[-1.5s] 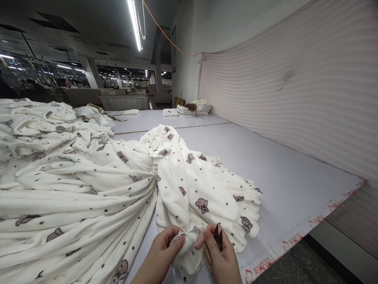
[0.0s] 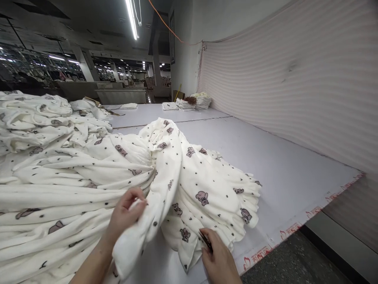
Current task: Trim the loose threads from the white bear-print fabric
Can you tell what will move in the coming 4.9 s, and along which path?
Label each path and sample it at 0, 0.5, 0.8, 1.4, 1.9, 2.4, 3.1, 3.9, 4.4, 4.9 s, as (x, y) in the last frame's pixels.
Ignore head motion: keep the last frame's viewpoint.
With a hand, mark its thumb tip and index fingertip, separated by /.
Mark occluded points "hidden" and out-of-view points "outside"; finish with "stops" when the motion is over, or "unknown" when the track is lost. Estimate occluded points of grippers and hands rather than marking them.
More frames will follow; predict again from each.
white bear-print fabric: (180, 185) (183, 185) (182, 184) (182, 183) (183, 184) (183, 183) (183, 184) (183, 184) (185, 184) (188, 186)
black thread snips: (206, 241) (213, 247) (209, 243) (209, 250) (208, 247) (204, 244) (198, 235) (226, 242) (238, 238) (240, 244)
left hand: (152, 205)/(152, 210) (179, 237)/(176, 240) (160, 250)/(163, 248) (172, 248)/(169, 257) (184, 236)/(186, 235) (191, 242)/(190, 247) (191, 238)/(196, 238) (184, 235)/(192, 233) (204, 244)/(208, 236) (200, 250)/(207, 237)
right hand: (207, 249)/(201, 231) (198, 240)/(198, 232) (196, 237)/(192, 238) (198, 246)/(193, 243) (200, 238)/(200, 241) (197, 232)/(195, 236) (197, 237)/(194, 248) (227, 245)/(220, 235) (228, 232)/(226, 240) (226, 233)/(222, 244)

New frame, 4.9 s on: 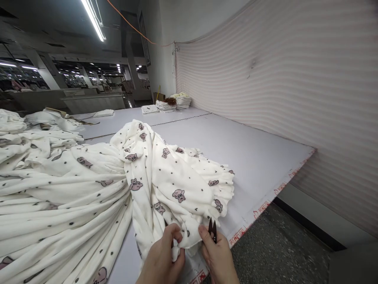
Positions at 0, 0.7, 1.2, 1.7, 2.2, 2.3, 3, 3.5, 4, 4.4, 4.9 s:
black thread snips: (213, 230) (198, 252) (198, 226) (191, 234) (189, 237) (190, 237) (208, 214) (214, 229) (203, 246) stops
left hand: (176, 245)/(181, 231) (175, 244)/(182, 242) (180, 233)/(182, 245) (177, 236)/(177, 236) (178, 233)/(180, 239) (178, 234)/(180, 240) (169, 246)/(172, 234) (175, 241)/(175, 244) (174, 241)/(184, 232) stops
right hand: (199, 223)/(198, 234) (194, 252)/(189, 240) (194, 226)/(191, 228) (180, 227)/(180, 235) (179, 237)/(177, 238) (180, 236)/(178, 238) (200, 211)/(197, 220) (205, 226)/(206, 222) (197, 244)/(193, 237) (198, 243)/(193, 229) (199, 246)/(197, 232)

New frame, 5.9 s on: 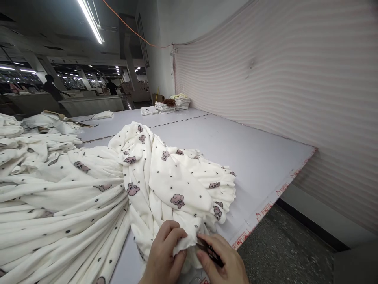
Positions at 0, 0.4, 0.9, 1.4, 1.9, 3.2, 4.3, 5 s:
black thread snips: (209, 251) (201, 243) (195, 230) (194, 238) (197, 238) (210, 224) (202, 246) (196, 228)
left hand: (179, 247)/(186, 241) (180, 229)/(180, 235) (181, 236)/(179, 240) (180, 230)/(181, 236) (184, 229)/(183, 234) unknown
right hand: (198, 251)/(196, 237) (190, 234)/(187, 229) (182, 229)/(182, 237) (187, 240)/(184, 229) (190, 238)/(187, 229) (209, 222)/(203, 217) (200, 249)/(191, 236) (190, 225)/(185, 222)

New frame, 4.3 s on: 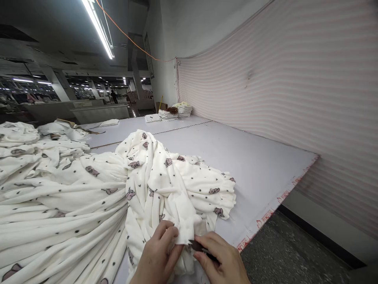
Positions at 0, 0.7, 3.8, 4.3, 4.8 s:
white bear-print fabric: (165, 197) (164, 197) (158, 201) (168, 203) (167, 201)
black thread snips: (201, 248) (196, 231) (236, 230) (225, 231) (216, 236)
left hand: (175, 241)/(178, 240) (181, 235)/(186, 235) unknown
right hand: (199, 251)/(190, 239) (190, 227)/(185, 225) (226, 224)/(227, 234) (215, 225)/(213, 238) (215, 232)/(212, 232)

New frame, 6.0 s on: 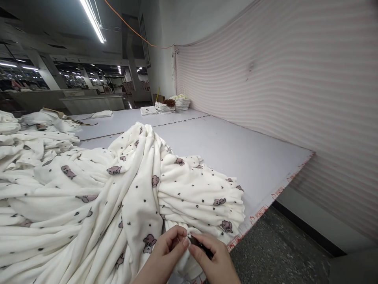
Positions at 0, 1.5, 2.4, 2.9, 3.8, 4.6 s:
black thread snips: (200, 245) (212, 259) (207, 258) (205, 245) (207, 247) (207, 249)
right hand: (190, 245)/(187, 235) (200, 248)/(201, 240) (197, 258)/(193, 249) (198, 243)/(197, 241) (196, 241)/(195, 231) (199, 243)/(197, 250)

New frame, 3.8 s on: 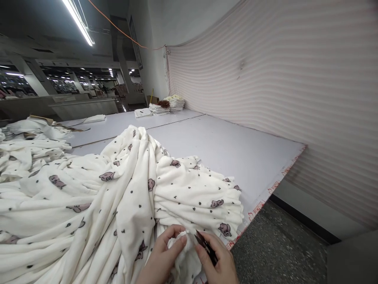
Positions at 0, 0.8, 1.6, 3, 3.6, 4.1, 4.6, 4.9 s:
black thread snips: (206, 247) (206, 249) hidden (220, 256) (211, 247) (215, 243) (209, 245) (216, 249)
left hand: (187, 234)/(187, 235) (187, 253)/(190, 250) (198, 238)/(202, 242) (201, 244)/(202, 256) (195, 236)/(194, 236) (202, 244)/(197, 253) (202, 241)/(198, 249) (200, 236)/(198, 242)
right hand: (195, 243)/(194, 232) (198, 244)/(196, 251) unknown

